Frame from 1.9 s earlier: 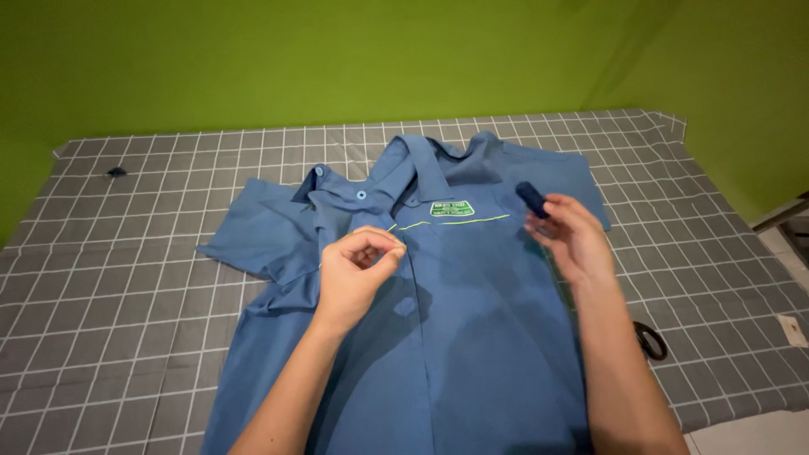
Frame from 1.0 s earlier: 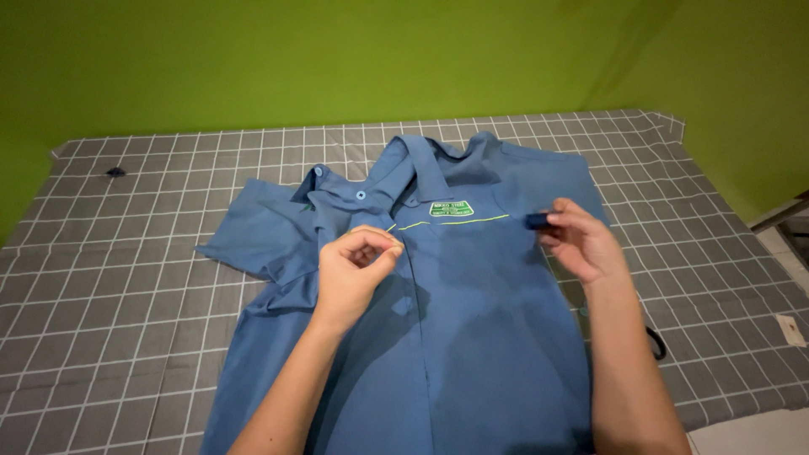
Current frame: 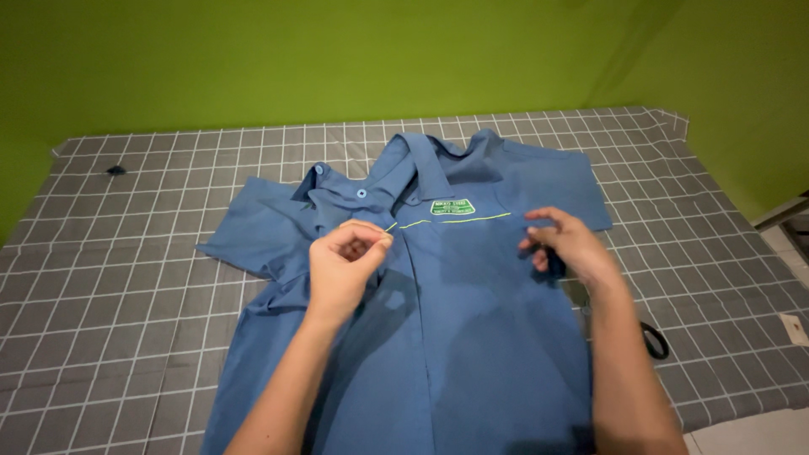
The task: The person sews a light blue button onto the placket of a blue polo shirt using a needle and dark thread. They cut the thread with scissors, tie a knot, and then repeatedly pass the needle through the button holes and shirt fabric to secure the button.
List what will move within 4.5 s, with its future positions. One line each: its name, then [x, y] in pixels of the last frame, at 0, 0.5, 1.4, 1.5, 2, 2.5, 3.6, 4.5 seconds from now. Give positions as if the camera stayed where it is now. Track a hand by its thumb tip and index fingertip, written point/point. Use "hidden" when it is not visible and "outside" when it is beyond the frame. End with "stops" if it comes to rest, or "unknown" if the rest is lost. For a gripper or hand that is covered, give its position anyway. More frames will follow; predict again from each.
dark blue thread spool: [555, 262] [542, 274] [513, 301] stops
black-handled scissors: [650, 337] [650, 337] [650, 337] [625, 325] [633, 328] [634, 332] [481, 328] [461, 312]
needle with dark thread: [392, 238] [413, 256] [417, 255] [416, 256] [410, 249] [408, 247] [409, 247] [415, 252]
left hand: [387, 242]/[385, 241] [407, 262]/[408, 260] [410, 262]/[410, 260] [410, 263]/[410, 260] [403, 255]/[403, 252] [404, 252]/[402, 250] [405, 253]/[403, 250] [409, 258]/[407, 256]
right hand: [533, 230]/[527, 219] [516, 242]/[521, 237] [615, 329]/[638, 319] [620, 335]/[640, 325] [613, 343]/[639, 320] [656, 327]/[635, 313] [506, 321]/[470, 324] [478, 302]/[446, 305]

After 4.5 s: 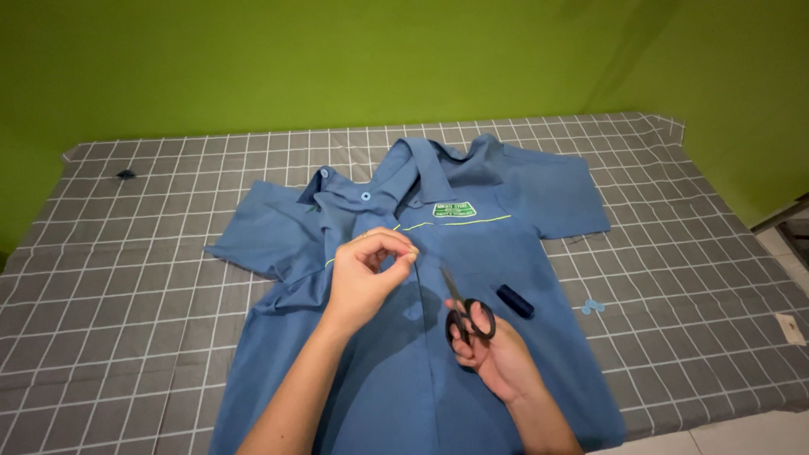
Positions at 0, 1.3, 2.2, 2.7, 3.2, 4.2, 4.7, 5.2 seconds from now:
dark blue thread spool: [514, 301] [514, 301] [514, 301] [514, 301] [510, 300] [580, 268] stops
black-handled scissors: [463, 310] [468, 308] [644, 300] [637, 301] [638, 309] stops
needle with dark thread: [417, 253] [420, 258] [420, 258] [421, 257] [421, 259] [418, 256] [393, 234] [371, 228]
left hand: [411, 259]/[410, 257] [413, 263]/[413, 260] [413, 263]/[413, 261] [413, 263]/[412, 261] [414, 265]/[414, 260] [410, 262]/[410, 258] [381, 239]/[381, 238] [362, 228]/[365, 224]
right hand: [479, 303]/[448, 306] [478, 303]/[455, 305] [623, 302]/[661, 296] [621, 317]/[651, 300] [505, 310]/[514, 291] [425, 306]/[418, 281] [429, 284]/[426, 276] [473, 312]/[453, 290]

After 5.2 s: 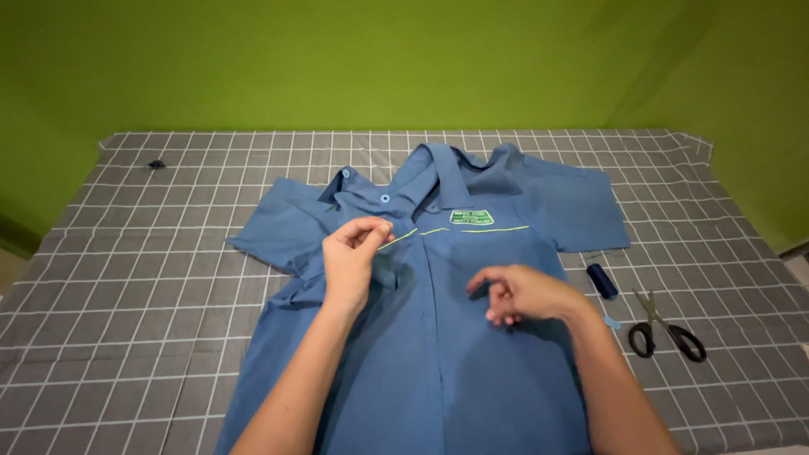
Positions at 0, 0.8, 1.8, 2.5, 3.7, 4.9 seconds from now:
needle with dark thread: [393, 229] [414, 243] [446, 263] [438, 273] [444, 277] [458, 276]
left hand: [384, 228]/[387, 224] [406, 246]/[408, 245] [435, 262]/[440, 256] [428, 288]/[453, 226] [431, 274]/[433, 211] [454, 286]/[456, 272]
right hand: [489, 318]/[470, 295] [489, 326]/[484, 301] [470, 264]/[457, 264] [449, 280]/[437, 277] [455, 285]/[449, 283] [466, 279]/[462, 280]

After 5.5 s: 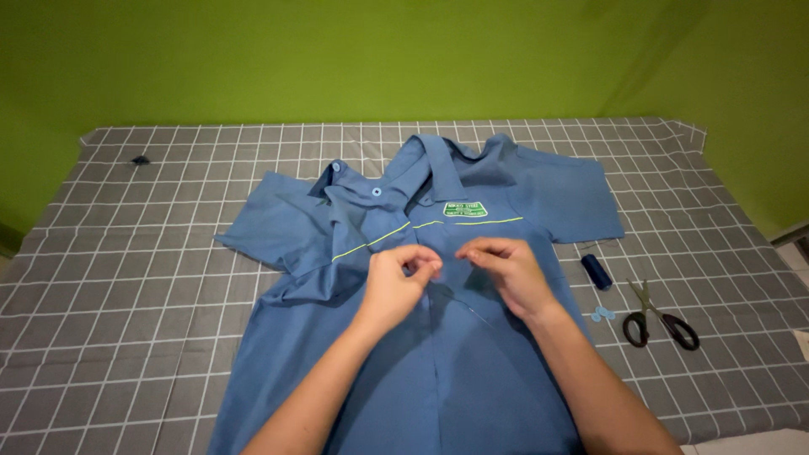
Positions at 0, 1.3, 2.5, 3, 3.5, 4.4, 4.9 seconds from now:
left hand: [436, 264]/[436, 264] [443, 261]/[446, 256] [442, 265]/[441, 265] [444, 266]/[443, 266] [442, 265]/[441, 265] [447, 276]/[445, 274] [446, 277]/[444, 275]
right hand: [473, 255]/[464, 253] [458, 260]/[453, 257] [458, 261]/[449, 259] [474, 253]/[465, 245] [468, 268]/[471, 247] [462, 276]/[464, 266] [465, 278]/[466, 265]

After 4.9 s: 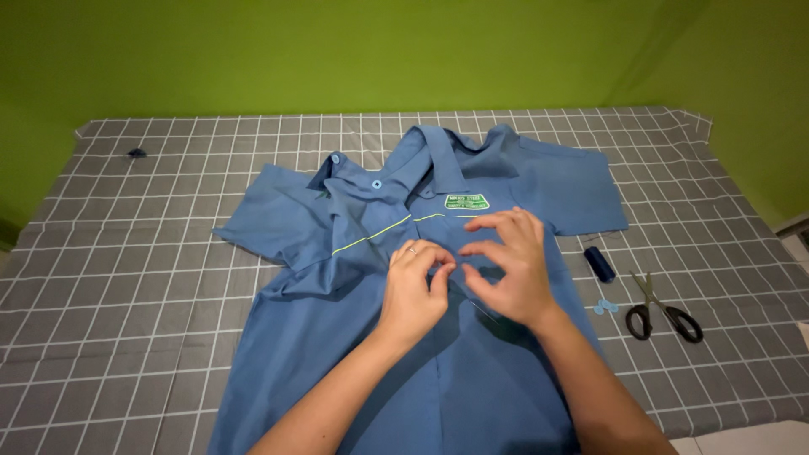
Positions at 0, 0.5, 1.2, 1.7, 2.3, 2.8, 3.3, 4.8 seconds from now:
needle with dark thread: [456, 264] [457, 263] [451, 262] [451, 260] [451, 261] [459, 261] [469, 261] [473, 272]
left hand: [448, 268]/[446, 266] [450, 269]/[448, 265] [445, 262]/[443, 261] [444, 261]/[441, 259] [444, 262]/[441, 260] [448, 263]/[445, 257] [462, 270]/[468, 266] [465, 274]/[466, 273]
right hand: [467, 269]/[468, 256] [462, 267]/[468, 262] [484, 254]/[481, 247] [467, 273]/[469, 245] [466, 267]/[469, 251] [470, 266]/[475, 259] [477, 262]/[479, 256] [603, 197]/[601, 198]

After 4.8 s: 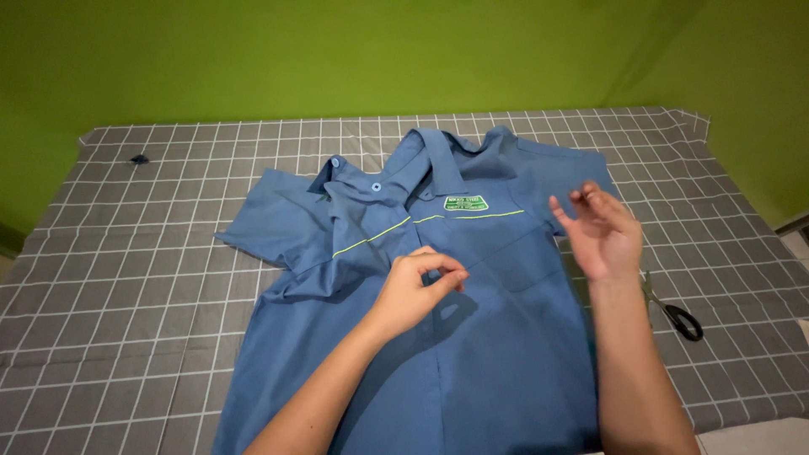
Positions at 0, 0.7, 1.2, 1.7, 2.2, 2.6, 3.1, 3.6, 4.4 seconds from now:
needle with dark thread: [470, 274] [471, 276] [471, 285] [484, 250] [469, 268] [460, 267] [450, 255] [461, 268] [461, 255]
left hand: [461, 276]/[462, 275] [459, 283]/[467, 271] [458, 288]/[466, 270] [443, 270]/[439, 258] [461, 277]/[459, 262] [458, 276]/[455, 267] [443, 263]/[441, 253] [456, 275]/[455, 265] [446, 266]/[447, 263]
right hand: [598, 198]/[595, 199] [620, 190]/[616, 188] [630, 188]/[628, 187] [522, 236]/[525, 228] [475, 272]/[477, 264] [469, 275]/[468, 266] [457, 260]/[451, 250] [430, 286]/[426, 279] [483, 235]/[479, 229]

